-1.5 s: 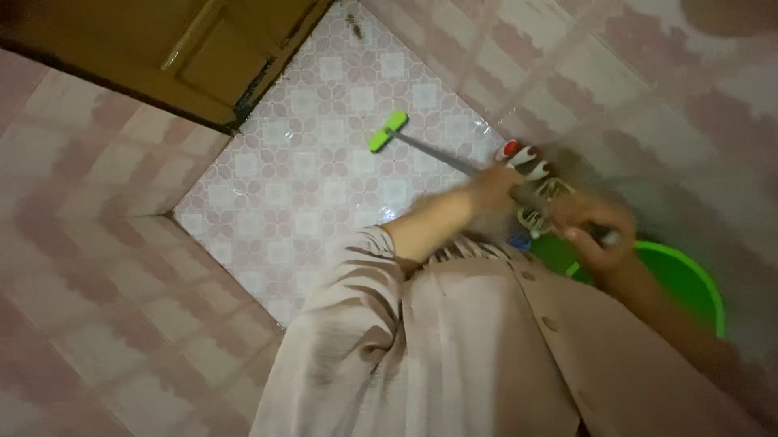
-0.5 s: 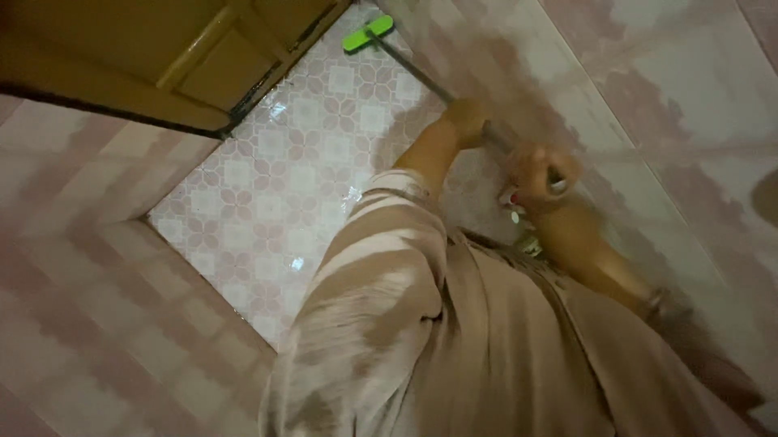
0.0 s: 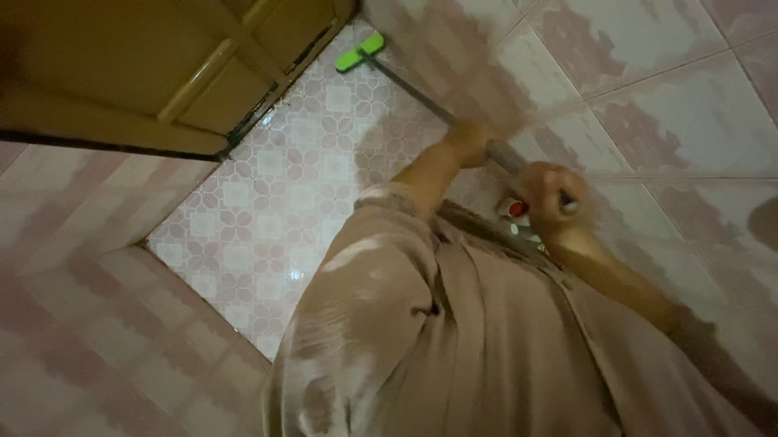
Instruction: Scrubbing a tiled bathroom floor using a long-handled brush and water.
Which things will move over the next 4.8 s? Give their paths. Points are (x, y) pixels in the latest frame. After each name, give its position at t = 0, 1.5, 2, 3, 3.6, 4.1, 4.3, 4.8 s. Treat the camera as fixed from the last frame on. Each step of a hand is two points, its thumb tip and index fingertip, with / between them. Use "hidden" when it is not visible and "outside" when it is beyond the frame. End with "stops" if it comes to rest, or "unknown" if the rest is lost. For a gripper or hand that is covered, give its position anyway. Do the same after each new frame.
long-handled floor brush with green head: (442, 113) (402, 239) (385, 267) (267, 287) (231, 307) (237, 238) (250, 218) (311, 127)
left hand: (496, 151)/(499, 143) (459, 218)/(456, 216) (442, 235)/(437, 233) (331, 236)/(325, 235) (292, 234)/(288, 238) (293, 177)/(287, 177) (305, 156)/(299, 153) (359, 78)/(354, 70)
right hand: (585, 176)/(573, 202) (516, 279)/(524, 277) (494, 280)/(497, 286) (322, 297)/(348, 294) (252, 322)/(276, 316) (263, 211)/(295, 199) (287, 155)/(311, 155) (348, 2)/(386, 5)

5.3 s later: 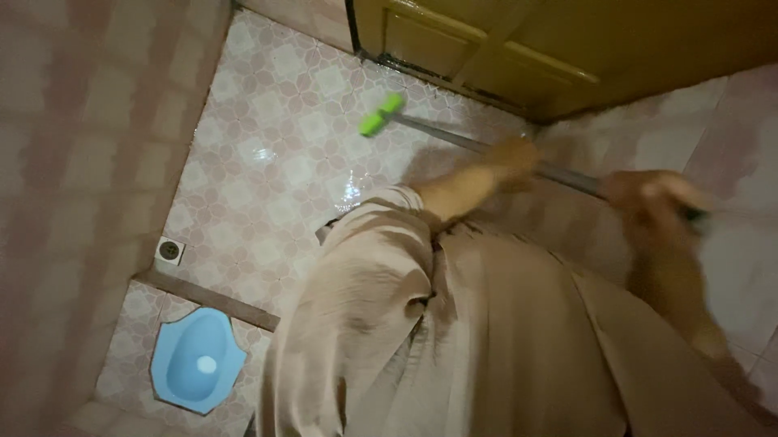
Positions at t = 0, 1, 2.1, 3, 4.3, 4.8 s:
long-handled floor brush with green head: (479, 147) (356, 128) (215, 153) (216, 179) (312, 242) (301, 290)
left hand: (506, 167)/(509, 153) (420, 139)/(416, 135) (299, 122)/(294, 121) (291, 136)/(287, 138) (365, 197)/(361, 194) (353, 235)/(352, 229)
right hand: (634, 173)/(627, 193) (463, 146)/(465, 159) (249, 119)/(275, 124) (231, 140)/(260, 142) (388, 215)/(402, 217) (370, 282)/(382, 278)

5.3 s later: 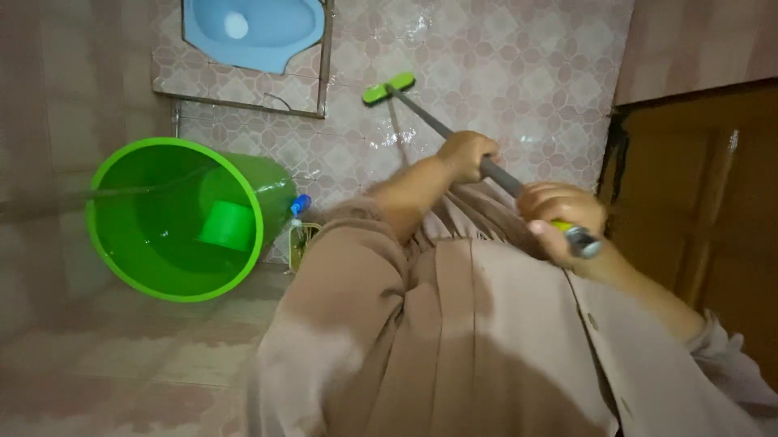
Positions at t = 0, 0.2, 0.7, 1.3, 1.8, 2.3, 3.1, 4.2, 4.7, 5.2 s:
long-handled floor brush with green head: (444, 131) (413, 83) (381, 85) (392, 73) (401, 75) (408, 48) (397, 28) (394, 13) (422, 122) (378, 95)
left hand: (492, 164)/(494, 159) (455, 125)/(454, 119) (433, 123)/(432, 123) (435, 113)/(433, 108) (449, 117)/(442, 117) (460, 100)/(454, 98) (462, 66)/(451, 61) (455, 61)/(448, 59) (511, 166)/(511, 151) (435, 126)/(432, 126)
right hand: (535, 214)/(547, 224) (470, 173)/(479, 186) (427, 176)/(437, 188) (432, 164)/(440, 174) (446, 153)/(453, 165) (412, 108)/(420, 121) (418, 59)/(422, 71) (408, 58)/(413, 69) (485, 177)/(500, 190) (437, 196)/(452, 206)

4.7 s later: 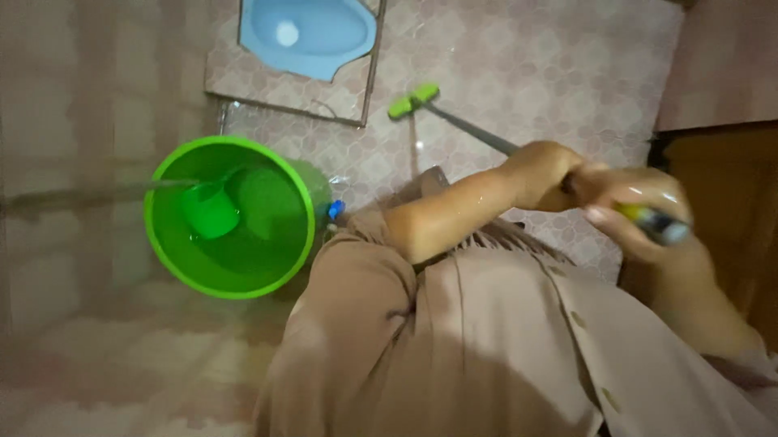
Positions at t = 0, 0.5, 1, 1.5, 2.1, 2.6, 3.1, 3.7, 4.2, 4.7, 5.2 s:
long-handled floor brush with green head: (501, 144) (447, 114) (447, 185) (388, 164) (396, 132) (457, 161) (405, 143) (434, 131) (510, 177) (463, 197) (509, 195)
left hand: (581, 191)/(581, 177) (487, 145)/(485, 144) (442, 189)/(449, 180) (380, 171)/(386, 165) (387, 139)/(386, 135) (447, 161)/(445, 156) (401, 149)/(394, 139) (428, 132)/(428, 132) (517, 162)/(506, 168) (459, 176)/(450, 186) (503, 181)/(484, 190)
right hand: (585, 205)/(597, 219) (527, 219)/(539, 230) (551, 228)/(554, 238) (466, 189)/(469, 201) (482, 125)/(479, 138) (562, 170)/(563, 182) (502, 146)/(501, 151) (543, 112)/(548, 116) (599, 239)/(608, 246) (563, 239)/(568, 243) (636, 231)/(644, 234)

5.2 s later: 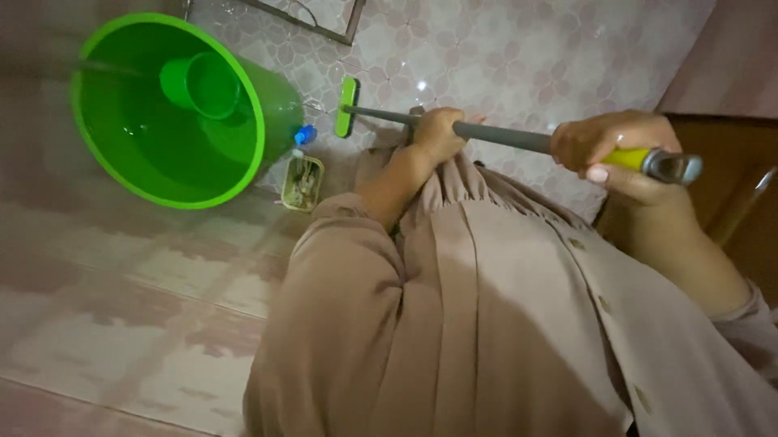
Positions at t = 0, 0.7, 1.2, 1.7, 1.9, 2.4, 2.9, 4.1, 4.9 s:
long-handled floor brush with green head: (472, 130) (444, 123) (532, 107) (668, 155) (648, 91) (722, 108) outside outside outside
left hand: (475, 120)/(454, 128) (438, 93)/(438, 103) (533, 88)/(524, 98) (628, 153)/(624, 149) (624, 151)/(624, 134) (688, 170)/(694, 167) outside/(772, 120) outside outside
right hand: (583, 178)/(591, 185) (544, 176)/(554, 178) (622, 186)/(631, 198) outside (723, 215)/(715, 226) outside/(768, 213) outside outside outside

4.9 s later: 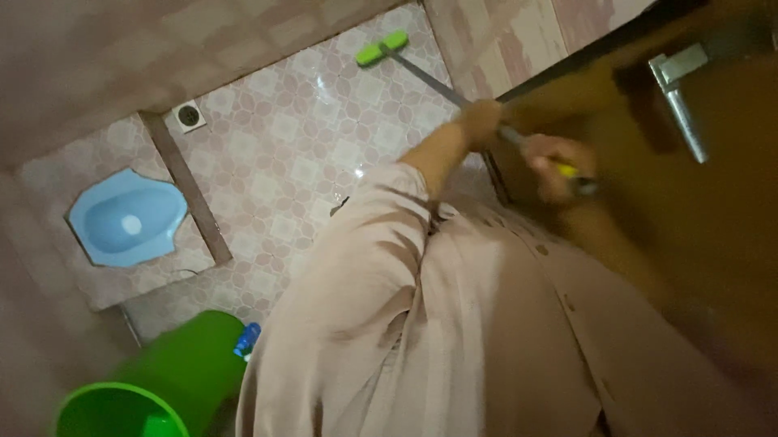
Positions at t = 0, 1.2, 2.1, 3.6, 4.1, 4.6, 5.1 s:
long-handled floor brush with green head: (459, 101) (298, 69) (279, 60) (288, 175) (309, 179) (235, 185) (224, 190)
left hand: (502, 140)/(510, 129) (360, 62)/(360, 59) (328, 40)/(325, 30) (332, 131)/(331, 126) (358, 130)/(355, 130) (290, 129)/(285, 137) (286, 149)/(278, 149)
right hand: (543, 165)/(540, 168) (424, 21)/(423, 22) outside (347, 110)/(359, 109) (373, 149)/(384, 141) (269, 174)/(287, 172) (270, 203)/(279, 203)

